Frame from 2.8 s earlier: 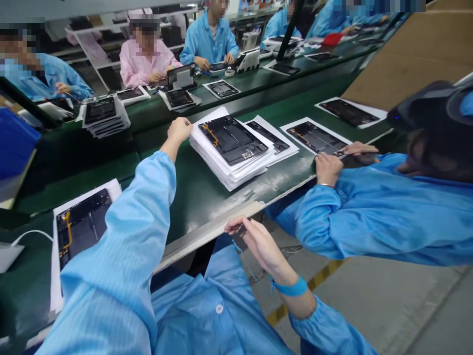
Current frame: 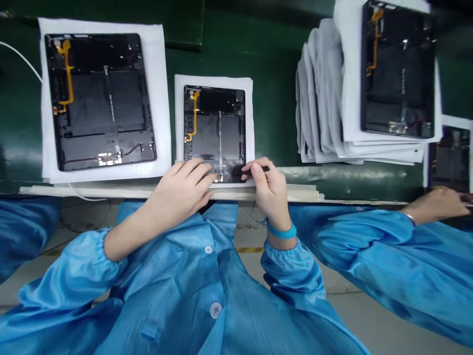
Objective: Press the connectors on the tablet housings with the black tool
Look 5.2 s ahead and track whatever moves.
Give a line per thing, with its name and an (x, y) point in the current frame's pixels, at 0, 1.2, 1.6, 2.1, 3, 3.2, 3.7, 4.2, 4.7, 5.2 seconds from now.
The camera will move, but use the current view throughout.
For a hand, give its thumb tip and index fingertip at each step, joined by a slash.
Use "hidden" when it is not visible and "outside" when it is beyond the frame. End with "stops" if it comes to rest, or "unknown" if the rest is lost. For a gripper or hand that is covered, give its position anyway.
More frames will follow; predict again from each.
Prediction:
thin black tool: (255, 170) (263, 163) (260, 165) (253, 171) (251, 172) (249, 172) (246, 171) (255, 163) (265, 162) (263, 163)
left hand: (212, 192)/(218, 183) (211, 179)/(222, 177) (213, 180)/(224, 177) (217, 179)/(222, 177) (218, 169)/(223, 167) (219, 168)/(219, 168) (218, 167)/(224, 153) (210, 182)/(225, 178) (212, 181)/(223, 178) (219, 179)/(229, 171)
right hand: (253, 163)/(240, 173) (264, 157)/(246, 164) (259, 159)/(245, 167) (253, 166)/(237, 174) (247, 168)/(234, 176) (249, 167)/(234, 174) (247, 167)/(229, 171) (251, 157)/(240, 167) (266, 152)/(250, 165) (268, 154)/(248, 164)

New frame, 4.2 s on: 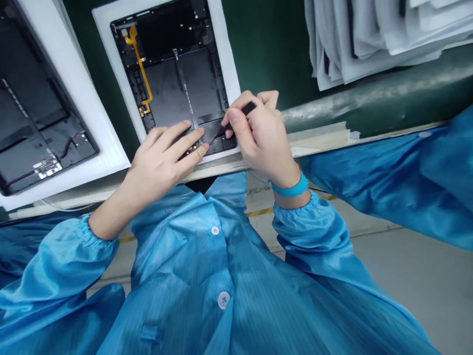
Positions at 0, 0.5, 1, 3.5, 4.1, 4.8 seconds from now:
thin black tool: (236, 118) (250, 112) (248, 114) (201, 229) outside outside
left hand: (191, 160)/(208, 150) (193, 159)/(207, 150) (200, 154)/(212, 139) unknown
right hand: (225, 112)/(220, 130) (244, 95)/(232, 123) (249, 97)/(231, 123) (180, 223)/(177, 223) unknown

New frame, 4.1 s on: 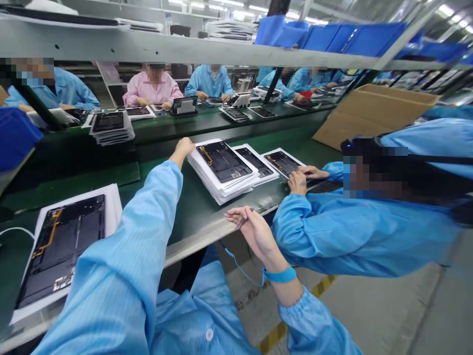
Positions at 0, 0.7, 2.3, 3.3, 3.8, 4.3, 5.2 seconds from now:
black tablet housing on white foam sheet: (224, 161) (224, 167) (170, 220) (166, 213) (164, 208) stops
thin black tool: (242, 221) (256, 195) (184, 263) (209, 235) (190, 221) (197, 214) (192, 218)
left hand: (201, 147)/(195, 144) (194, 154)/(189, 155) unknown
right hand: (244, 205)/(242, 220) (245, 185)/(247, 197) (178, 250)/(175, 266) (202, 229)/(201, 239) (183, 219)/(187, 228) (191, 211)/(192, 220) (187, 214)/(189, 222)

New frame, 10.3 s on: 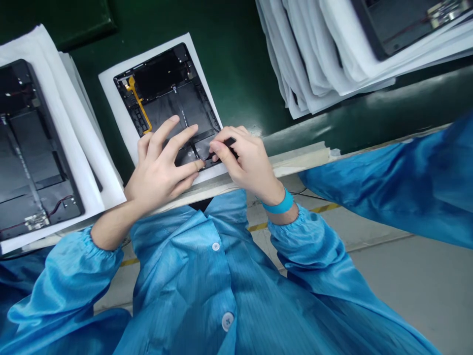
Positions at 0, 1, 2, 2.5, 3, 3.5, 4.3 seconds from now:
thin black tool: (221, 149) (222, 146) (227, 144) (230, 142) (225, 145) stops
left hand: (194, 170)/(198, 166) (194, 168)/(198, 162) (198, 152)/(196, 158) (200, 150)/(205, 157) (187, 174)/(207, 166) (196, 178)/(207, 166) (193, 169)/(208, 165)
right hand: (207, 147)/(210, 156) (208, 143)/(212, 154) (218, 133)/(212, 149) (221, 132)/(215, 148) (215, 138)/(211, 152) (212, 135)/(212, 150) (210, 139)/(216, 152)

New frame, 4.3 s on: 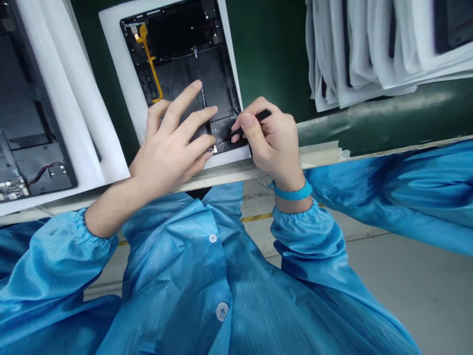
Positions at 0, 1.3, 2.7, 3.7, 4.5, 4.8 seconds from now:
thin black tool: (249, 124) (251, 123) (263, 115) (261, 117) stops
left hand: (204, 151)/(221, 149) (213, 134)/(207, 136) (221, 139)/(214, 144) (221, 135)/(209, 139) (219, 135)/(205, 136) (221, 136)/(205, 138)
right hand: (238, 116)/(235, 135) (244, 113)/(235, 132) (260, 99)/(244, 118) (267, 100)/(245, 116) (259, 101)/(244, 118) (259, 103)/(247, 120)

